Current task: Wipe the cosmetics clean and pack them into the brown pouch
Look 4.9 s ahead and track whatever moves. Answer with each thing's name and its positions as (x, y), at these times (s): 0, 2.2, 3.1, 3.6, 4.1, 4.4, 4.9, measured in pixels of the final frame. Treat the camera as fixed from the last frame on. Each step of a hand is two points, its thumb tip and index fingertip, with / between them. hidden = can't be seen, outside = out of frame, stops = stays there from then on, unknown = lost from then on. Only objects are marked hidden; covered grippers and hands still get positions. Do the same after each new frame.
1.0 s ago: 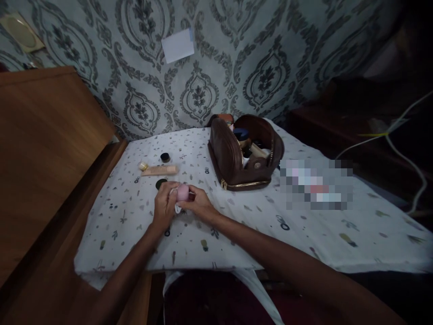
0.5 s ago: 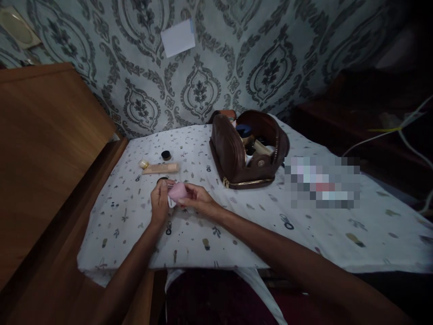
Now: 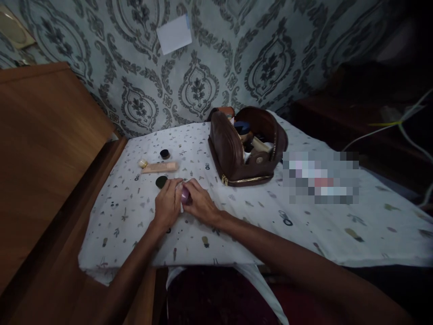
pink round jar: (185, 196) (219, 191) (272, 99) (251, 123) (253, 130) (256, 129) (251, 138)
right hand: (183, 202)/(178, 188) (220, 200)/(218, 173) (285, 91)/(272, 95) (261, 127)/(255, 114) (258, 133)/(254, 125) (259, 128)/(257, 126) (259, 137)/(255, 132)

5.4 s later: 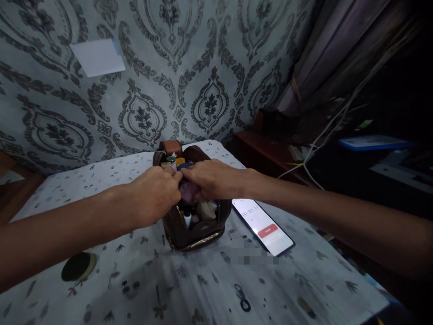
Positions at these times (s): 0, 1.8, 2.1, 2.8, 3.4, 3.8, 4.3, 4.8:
white wipe: hidden hidden (39, 225) (68, 290) (86, 281) (84, 273) (77, 272) (78, 275)
left hand: (161, 200)/(166, 200) (155, 200)/(181, 196) (48, 198)/(62, 183) (66, 271)/(74, 248) (85, 255)/(91, 252) (88, 241)/(96, 237) (77, 263)/(86, 244) (88, 272)/(89, 258)
right hand: (194, 195)/(187, 184) (203, 216)/(200, 232) (197, 212)/(193, 219) (175, 273)/(151, 289) (101, 300)/(85, 302) (108, 294)/(94, 289) (110, 291)/(96, 294) (100, 293)/(89, 268)

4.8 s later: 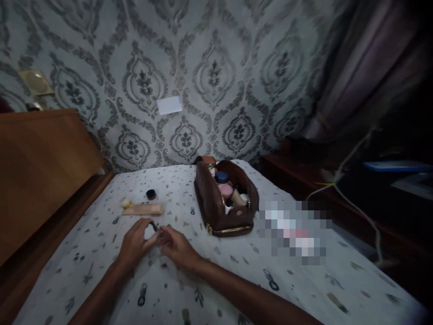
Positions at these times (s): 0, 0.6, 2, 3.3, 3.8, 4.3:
white wipe: (150, 232) (150, 228) (154, 252) hidden (154, 254) (151, 231)
jar with dark green lid: (155, 228) (163, 233) (164, 238) stops
left hand: (157, 231)/(154, 225) (155, 220)/(158, 227) (159, 241)/(156, 231) unknown

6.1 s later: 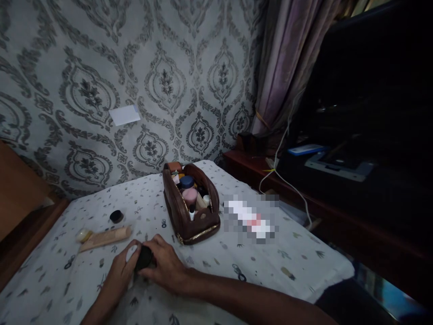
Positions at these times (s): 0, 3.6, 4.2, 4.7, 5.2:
white wipe: (131, 255) hidden hidden (178, 168) hidden
jar with blue lid: (187, 182) (189, 166) (187, 169) (184, 169) (184, 166)
left hand: (139, 248)/(142, 247) (181, 178)/(183, 177) (179, 174)/(187, 173) (181, 176)/(189, 169) (186, 176)/(190, 163)
right hand: (138, 279)/(137, 252) (191, 170)/(189, 166) (188, 174)/(186, 166) (185, 173)/(183, 164) (186, 171)/(181, 156)

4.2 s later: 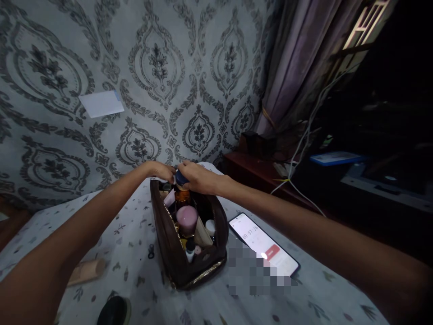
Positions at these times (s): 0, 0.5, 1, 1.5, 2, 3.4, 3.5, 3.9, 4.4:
left hand: (171, 184)/(182, 181) (173, 187)/(184, 177) (180, 188)/(186, 170) (175, 187)/(176, 177) (174, 186)/(183, 173) (174, 188)/(179, 177) (173, 188)/(178, 178) (173, 186)/(177, 175) (176, 190)/(178, 181)
right hand: (183, 186)/(180, 175) (179, 184)/(176, 172) (180, 182)/(174, 160) (191, 189)/(187, 191) (193, 196)/(179, 190) (197, 197)/(183, 193) (198, 197)/(185, 194) (194, 196)/(184, 196) (195, 197)/(189, 194)

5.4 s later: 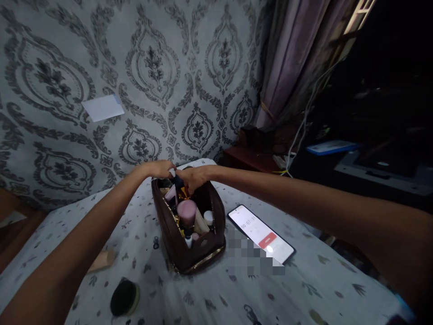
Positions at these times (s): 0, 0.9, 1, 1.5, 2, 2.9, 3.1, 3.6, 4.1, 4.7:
white wipe: (172, 172) (167, 162) (159, 159) (148, 197) (147, 197) hidden hidden (126, 298) outside outside
jar with dark green lid: (125, 298) (125, 298) (125, 298) (125, 298) (125, 298) (125, 298) (130, 291) (136, 296) (131, 313) outside
left hand: (169, 177)/(173, 177) (165, 166)/(173, 162) (158, 165)/(167, 159) (153, 196)/(157, 187) (154, 200)/(157, 190) unknown
right hand: (191, 195)/(179, 186) (189, 184)/(183, 183) (184, 190)/(181, 189) (180, 199)/(177, 196) (181, 189)/(175, 191) (197, 243)/(184, 246) outside outside/(124, 271) outside/(119, 273) outside/(115, 276)

